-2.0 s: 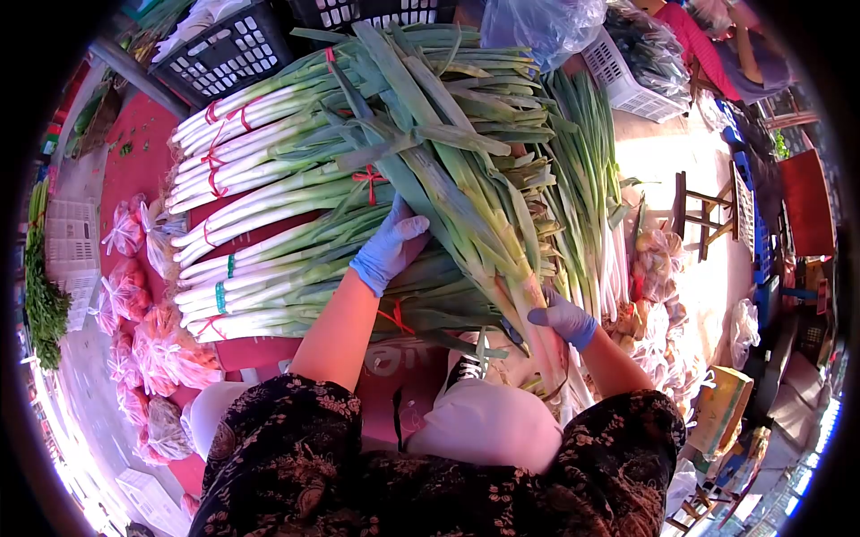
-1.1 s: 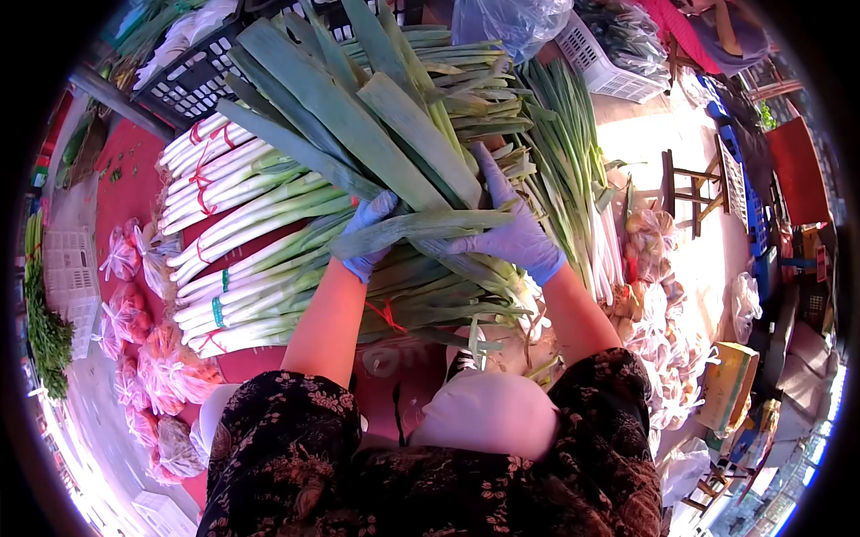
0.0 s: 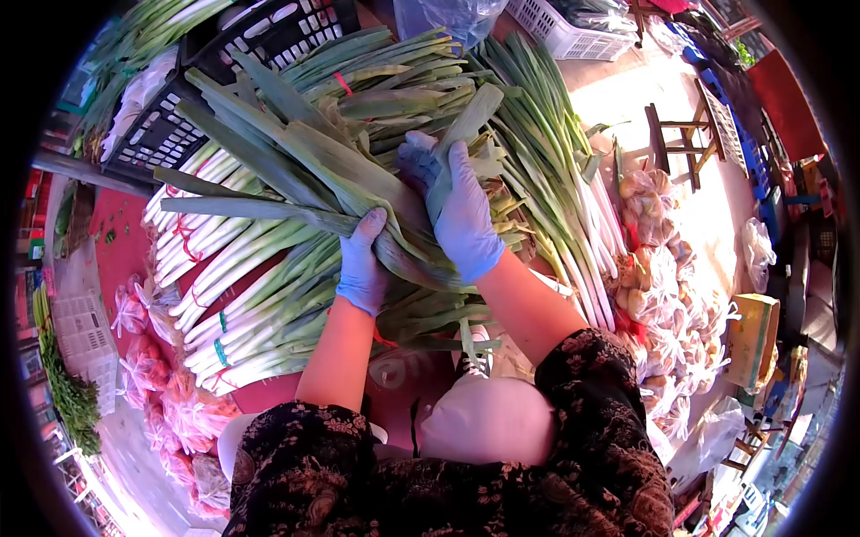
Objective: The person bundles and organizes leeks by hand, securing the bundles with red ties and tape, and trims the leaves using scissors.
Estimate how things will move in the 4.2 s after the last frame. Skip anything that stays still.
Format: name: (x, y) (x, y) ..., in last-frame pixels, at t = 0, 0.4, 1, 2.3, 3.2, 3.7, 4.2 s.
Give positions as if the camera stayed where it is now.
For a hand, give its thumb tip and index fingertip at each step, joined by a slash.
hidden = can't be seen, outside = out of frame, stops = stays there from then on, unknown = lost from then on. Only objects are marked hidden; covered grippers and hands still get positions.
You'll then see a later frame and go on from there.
bunch of large leeks: (383, 208) (400, 215) (425, 218) (387, 224) (430, 230) (436, 232) (424, 219)
torn leek leaf tip: (464, 128) (441, 97) (338, 180) (357, 97) hidden hidden hidden
left hand: (378, 213)/(373, 193) (375, 217)/(380, 197) (372, 217)/(385, 202) (384, 243)/(382, 213) (391, 209)/(387, 190) (386, 204)/(382, 188) (379, 213)/(377, 192)
right hand: (460, 140)/(411, 137) (435, 134)/(400, 158) (387, 207)/(389, 184) (387, 127)/(398, 120) (539, 319)/(551, 302) (552, 317)/(567, 308) (507, 262)/(524, 229)

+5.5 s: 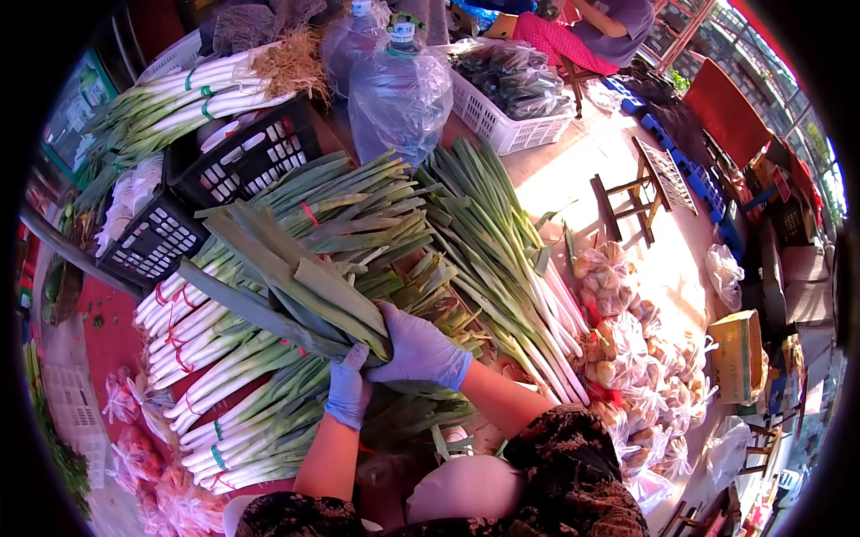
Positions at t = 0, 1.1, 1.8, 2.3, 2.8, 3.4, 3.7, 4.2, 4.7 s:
bunch of large leeks: (329, 309) (340, 363) (414, 504) hidden (817, 380) hidden (728, 21) outside outside
left hand: (362, 347)/(356, 320) (366, 407)/(357, 371) outside/(421, 501) unknown
right hand: (372, 369)/(379, 301) (369, 380)/(365, 328) outside/(549, 461) unknown

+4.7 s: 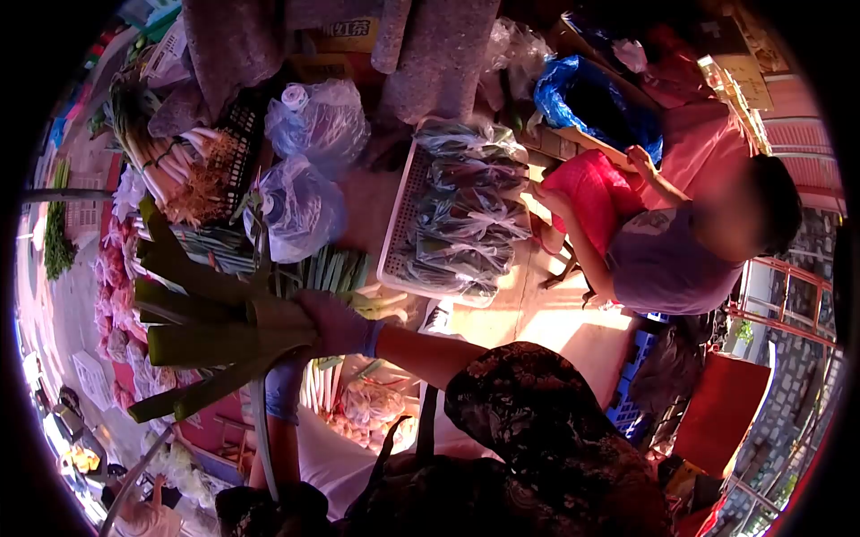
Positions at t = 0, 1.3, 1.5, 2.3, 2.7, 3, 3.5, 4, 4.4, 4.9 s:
bunch of large leeks: (262, 333) (297, 368) (297, 389) (310, 429) (315, 424) (314, 430) (314, 434) (307, 439) (305, 431) (302, 414)
loose leek leaf scraps: (392, 344) (392, 344) (392, 344) (392, 344) (392, 344) (409, 346) (395, 356) (406, 305) (316, 272) (341, 236)
left hand: (310, 352)/(299, 333) (319, 367)/(306, 356) (308, 384)/(299, 378) (293, 438)/(281, 436) (290, 458)/(285, 451) (300, 461)/(288, 464) (298, 464)/(288, 463) (298, 466)/(291, 460) (301, 438)/(295, 434) (306, 412)/(306, 410)
right hand: (297, 351)/(293, 303) (315, 387)/(286, 370) (316, 397)/(285, 372) (386, 328)/(389, 324) (436, 351)/(438, 334) (401, 346)/(412, 326) (395, 362)/(395, 359) (399, 338)/(406, 333) (331, 339)/(336, 326) (341, 301)/(348, 288)

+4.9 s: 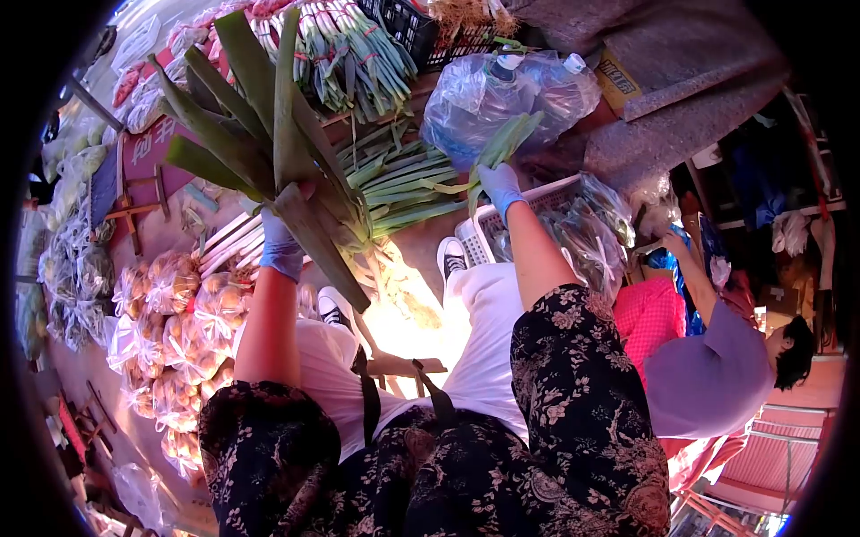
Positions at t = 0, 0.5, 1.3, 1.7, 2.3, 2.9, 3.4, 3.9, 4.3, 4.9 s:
bunch of large leeks: (298, 181) (263, 203) (214, 286) (242, 253) (340, 236) (396, 235) (381, 240) (397, 204) (371, 197) (309, 218)
loose leek leaf scraps: (505, 145) (414, 96) (147, 138) (165, 173) (192, 218) stops
left hand: (309, 183)/(306, 187) (272, 203)/(269, 194) (214, 279)/(211, 277) (247, 250)/(245, 250) (368, 271)/(363, 242) (437, 225)/(426, 187) (402, 243)/(387, 189) (417, 278)/(395, 181) (407, 256)/(368, 160) (325, 222)/(319, 188)
right hand: (478, 164)/(484, 169) (363, 163)/(370, 153) (117, 220)/(131, 178) (319, 280)/(311, 216) (347, 295)/(360, 180) (371, 244)/(385, 164) (367, 213)/(374, 167) (394, 214)/(398, 170) (370, 212)/(376, 161) (269, 211)/(273, 148)

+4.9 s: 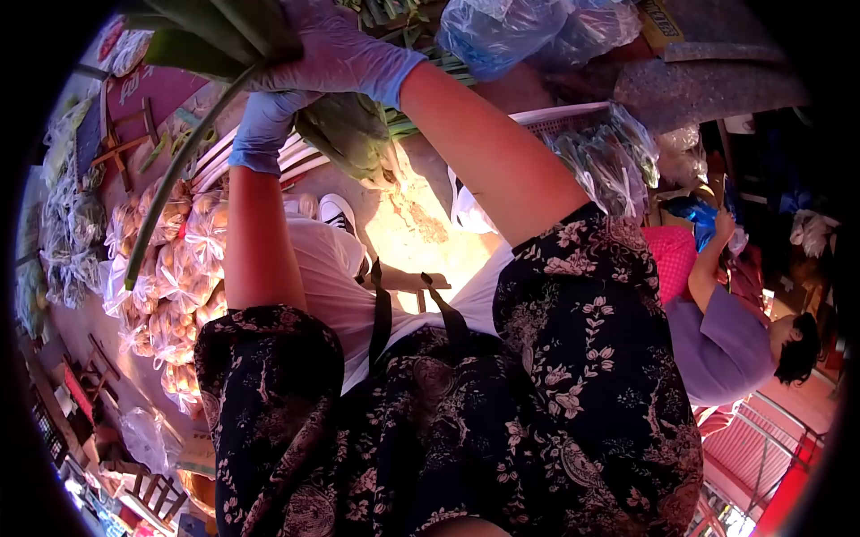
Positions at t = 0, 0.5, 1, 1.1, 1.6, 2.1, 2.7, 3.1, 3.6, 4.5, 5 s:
bunch of large leeks: (296, 81) (236, 157) (237, 144) (250, 112) (314, 19) (305, 18) (303, 14) (302, 11) (288, 20) (275, 51) (253, 76)
green-handled scissors: outside outside outside outside outside outside (397, 78) (406, 73) (406, 73) (406, 73) hidden
roll of green tape: hidden hidden outside outside outside outside outside outside outside outside (322, 18)
left hand: (315, 88)/(311, 58) (195, 143)/(187, 118) (203, 134)/(195, 107) (231, 90)/(228, 80) (319, 1)/outside outside unknown
right hand: (249, 67)/(259, 7) (314, 92)/(311, 56) (371, 122)/(375, 118) (389, 80)/(389, 83) outside outside (404, 86)/(407, 92) outside outside outside (353, 11)/(337, 32)

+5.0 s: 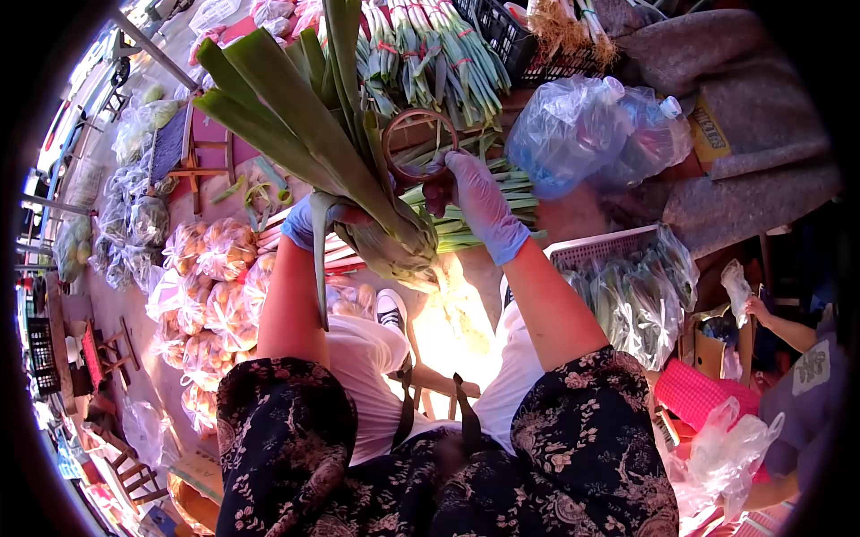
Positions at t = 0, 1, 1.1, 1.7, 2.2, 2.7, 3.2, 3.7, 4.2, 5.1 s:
bunch of large leeks: (356, 188) (379, 192) (378, 192) (371, 184) (352, 176) (363, 197) (371, 184) (371, 173) (346, 174) (343, 180)
roll of green tape: (419, 145) (437, 150) (435, 148) (435, 155) (468, 200) (483, 165) (428, 164) (436, 220) (365, 274) (310, 303)
left hand: (369, 203)/(381, 171) (376, 204)/(382, 177) (375, 204)/(380, 177) (371, 191)/(375, 166) (349, 166)/(350, 153) (361, 187)/(364, 167) (372, 198)/(374, 174) (378, 158)/(378, 147) (347, 165)/(350, 154) (329, 173)/(330, 156)
right hand: (449, 152)/(432, 167) (466, 154)/(449, 172) (465, 154)/(448, 172) (472, 158)/(456, 178) (501, 177)/(500, 207) (518, 145)/(515, 166) (462, 139)/(460, 163) (460, 181)/(470, 205) (369, 262)/(379, 270) (336, 282)/(350, 293)

